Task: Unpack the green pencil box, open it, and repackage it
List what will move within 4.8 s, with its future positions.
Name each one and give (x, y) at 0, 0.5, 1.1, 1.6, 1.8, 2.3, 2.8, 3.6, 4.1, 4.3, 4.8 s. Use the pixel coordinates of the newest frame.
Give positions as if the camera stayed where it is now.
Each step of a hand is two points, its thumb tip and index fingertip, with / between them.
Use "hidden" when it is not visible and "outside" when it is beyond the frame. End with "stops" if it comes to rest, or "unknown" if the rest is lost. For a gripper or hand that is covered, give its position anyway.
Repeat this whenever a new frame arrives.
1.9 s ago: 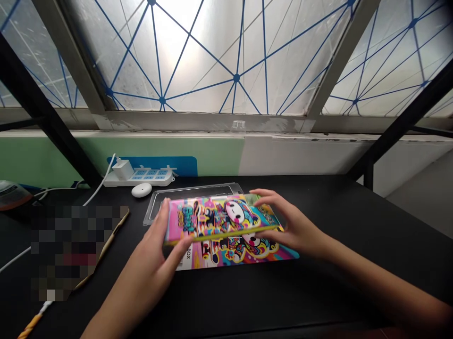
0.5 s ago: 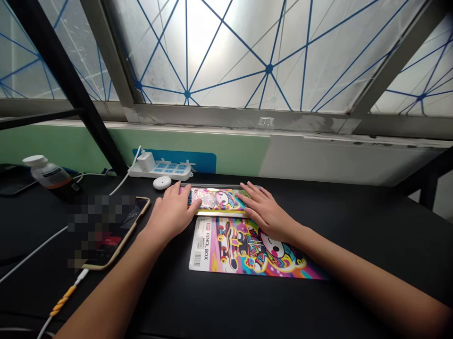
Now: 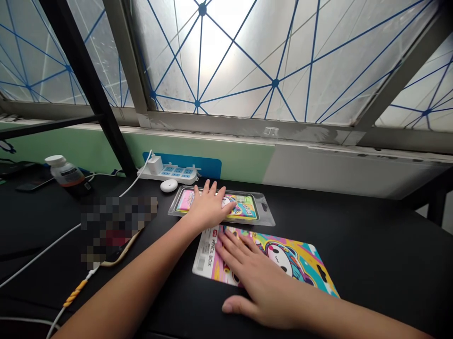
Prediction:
green pencil box with cartoon print: (218, 205) (211, 205) (212, 206) (212, 207) (214, 208) (214, 209) (214, 210) (236, 217) (218, 216) (222, 215) (231, 213)
colorful printed backing card: (262, 261) (265, 274) (272, 287) (300, 240) (305, 236) (308, 232) (309, 227) (309, 231) (274, 224) (251, 219) (260, 218)
clear plastic blister tray: (222, 206) (222, 206) (222, 206) (214, 208) (217, 210) (217, 211) (216, 212) (234, 220) (210, 224) (215, 222) (227, 217)
right hand: (226, 315)/(215, 249) (228, 261)/(233, 247) (230, 255)/(240, 253) (267, 210)/(280, 221) (272, 209)/(282, 220) (269, 207)/(285, 216) (275, 202)/(287, 212) (281, 212)/(288, 217) (241, 209)/(246, 208) (213, 203)/(221, 205) (272, 209)/(279, 203)

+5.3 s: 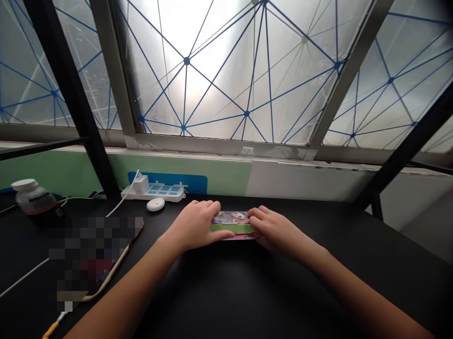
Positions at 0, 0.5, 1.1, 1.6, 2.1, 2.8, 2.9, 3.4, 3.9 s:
green pencil box with cartoon print: (226, 222) (223, 226) (224, 221) (220, 233) hidden hidden hidden hidden (201, 225)
colorful printed backing card: (234, 237) (224, 242) (224, 204) (219, 222) (218, 228) (227, 227) (227, 227) (244, 228) (260, 230)
clear plastic blister tray: (226, 222) (223, 226) (224, 221) (214, 237) hidden hidden hidden hidden (191, 221)
left hand: (231, 234)/(218, 220) (222, 240)/(221, 214) (232, 233)/(228, 197) (225, 246)/(221, 224) (226, 255)/(221, 215) (228, 255)/(224, 210) (226, 255)/(222, 211) (225, 243)/(216, 207) (216, 226)/(211, 208)
right hand: (259, 234)/(252, 233) (244, 222)/(244, 226) (245, 239)/(245, 202) (244, 235)/(237, 226) (241, 253)/(230, 229) (237, 268)/(226, 230) (243, 268)/(229, 230) (260, 259)/(246, 229) (244, 243)/(228, 226)

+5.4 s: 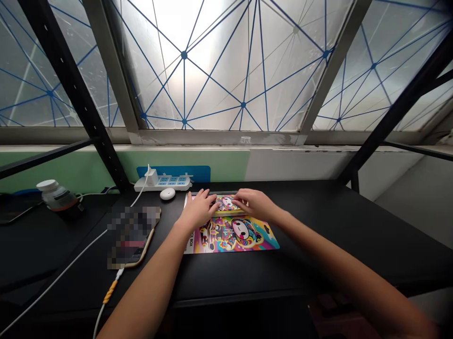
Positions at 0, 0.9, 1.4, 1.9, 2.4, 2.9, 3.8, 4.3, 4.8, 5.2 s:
green pencil box with cartoon print: (222, 204) (219, 202) (232, 234) (236, 235) (238, 233) (234, 232) (238, 229) stops
left hand: (218, 203)/(216, 197) (209, 203)/(206, 191) (209, 248)/(212, 227) (210, 255)/(200, 216) (208, 242)/(199, 225) (205, 238)/(198, 221) (213, 243)/(207, 214) (208, 244)/(199, 212) (202, 243)/(196, 221) (191, 237)/(195, 224)
right hand: (232, 206)/(233, 207) (241, 203)/(240, 195) (271, 244)/(257, 236) (263, 231)/(254, 222) (270, 245)/(262, 223) (259, 219)/(261, 216) (237, 221)/(239, 220) (233, 214)/(233, 214) (262, 266)/(254, 255) (273, 233)/(267, 218)

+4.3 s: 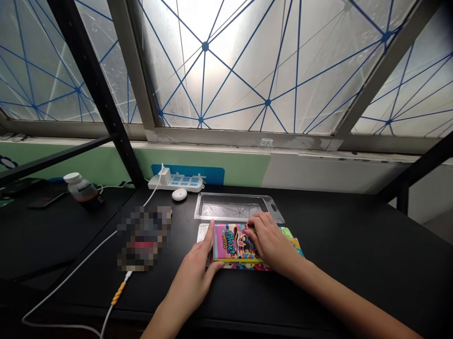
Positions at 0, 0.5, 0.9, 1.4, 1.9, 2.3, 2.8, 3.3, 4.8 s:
green pencil box with cartoon print: (248, 244) (249, 248) (248, 244) (247, 245) (239, 200) (235, 209) (230, 205) (221, 205) (223, 215)
colorful printed backing card: (246, 259) (246, 259) (246, 259) (246, 259) (246, 259) (246, 259) (258, 243) (266, 255) (319, 231)
clear plastic blister tray: (238, 207) (238, 207) (238, 207) (238, 207) (238, 207) (238, 207) (238, 207) (238, 207) (241, 217)
left hand: (218, 258)/(210, 221) (211, 257)/(206, 230) (200, 250)/(205, 233) (207, 252)/(195, 226) (221, 204)/(211, 186) (221, 212)/(217, 203) (241, 204)/(233, 192) (232, 204)/(227, 192) (246, 215)/(240, 212)
right hand: (248, 228)/(248, 227) (278, 296)/(270, 282) (293, 255)/(286, 236) (280, 263)/(281, 237) (263, 216)/(262, 200) (260, 217)/(254, 206) (245, 261)/(240, 231) (247, 238)/(253, 235) (288, 209)/(292, 214)

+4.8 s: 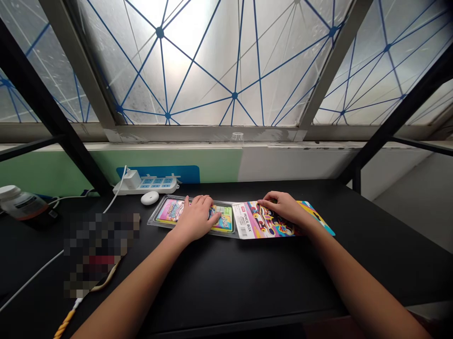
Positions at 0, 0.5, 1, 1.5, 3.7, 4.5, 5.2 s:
green pencil box with cartoon print: (195, 215) (201, 223) (206, 223) hidden hidden (166, 249) (179, 230)
colorful printed backing card: (282, 219) (267, 224) (263, 223) (220, 225) (207, 243) (226, 242) (253, 234)
clear plastic blister tray: (198, 216) (203, 222) (193, 228) hidden hidden (163, 246) (170, 228)
left hand: (218, 212)/(213, 209) (227, 206)/(227, 202) (197, 186)/(201, 194) (203, 200)/(200, 204) (149, 246)/(156, 243) (162, 239)/(155, 236) (213, 235)/(210, 214)
right hand: (259, 200)/(264, 206) (248, 205)/(254, 212) (245, 215)/(248, 206) (207, 213)/(214, 207) (220, 264)/(217, 247) (243, 269)/(232, 232) (220, 258)/(216, 227)

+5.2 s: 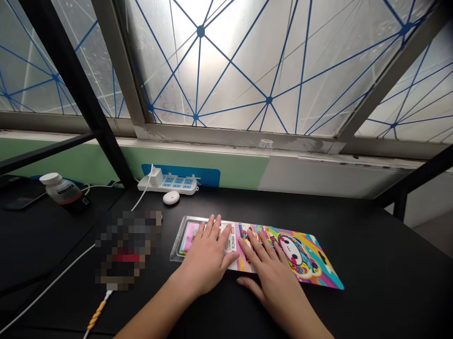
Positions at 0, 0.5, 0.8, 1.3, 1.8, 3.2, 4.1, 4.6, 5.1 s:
green pencil box with cartoon print: (202, 238) (214, 231) (223, 216) (227, 217) (226, 218) (236, 271) (236, 261) (233, 269) (232, 261)
colorful printed backing card: (277, 252) (360, 284) (271, 307) (246, 259) (238, 240) stops
clear plastic blister tray: (198, 240) (217, 232) (226, 217) stops
left hand: (238, 250)/(234, 226) (225, 233)/(218, 215) (232, 219)/(225, 204) (233, 220)/(228, 205) (234, 220)/(229, 206) (198, 286)/(198, 244) (201, 276)/(196, 244) (202, 280)/(192, 238) (201, 278)/(189, 235)
right hand: (241, 272)/(238, 240) (334, 282)/(324, 247) (244, 322)/(222, 301) (217, 278)/(209, 264) (248, 222)/(245, 209) (277, 301)/(265, 259) (277, 280)/(272, 248) (258, 256)/(258, 247) (228, 245)/(230, 244)

